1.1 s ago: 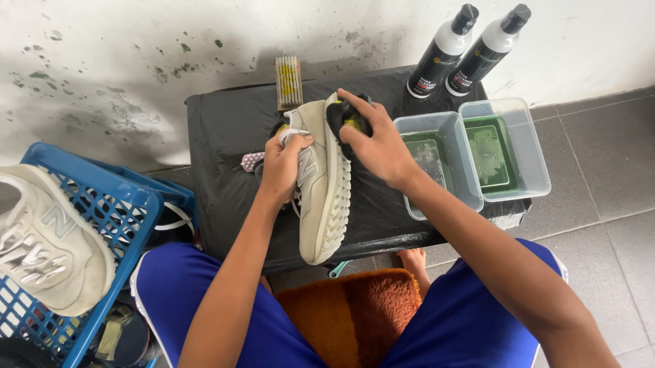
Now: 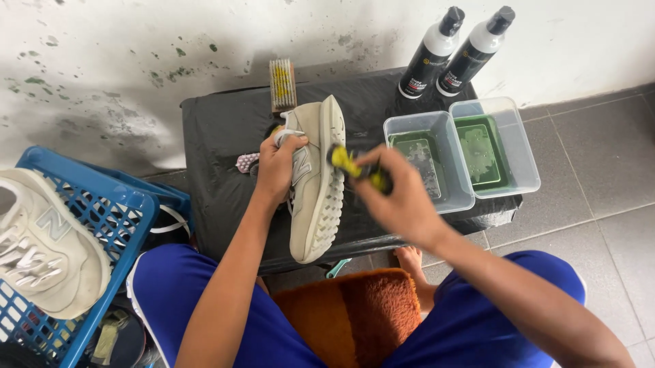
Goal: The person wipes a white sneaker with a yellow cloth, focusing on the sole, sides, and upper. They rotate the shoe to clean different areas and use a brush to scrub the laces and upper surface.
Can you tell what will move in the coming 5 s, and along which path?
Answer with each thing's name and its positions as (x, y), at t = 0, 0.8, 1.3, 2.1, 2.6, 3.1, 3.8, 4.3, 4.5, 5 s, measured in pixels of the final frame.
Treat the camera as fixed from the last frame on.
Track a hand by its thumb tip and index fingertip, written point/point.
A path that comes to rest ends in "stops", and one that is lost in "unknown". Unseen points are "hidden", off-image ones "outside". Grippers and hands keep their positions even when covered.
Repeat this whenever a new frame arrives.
yellow and dark gray cloth: (358, 170) (345, 216) (315, 255) (348, 161) (351, 130) (340, 216) (346, 121) (341, 180) (331, 215) (377, 140)
right hand: (355, 184)/(357, 169) (332, 218)/(343, 218) (324, 276)/(311, 271) (350, 173)/(351, 161) (347, 134)/(341, 100) (335, 231)/(341, 219) (338, 130)/(341, 107) (335, 183)/(333, 176) (325, 223)/(317, 210) (383, 123)/(377, 116)

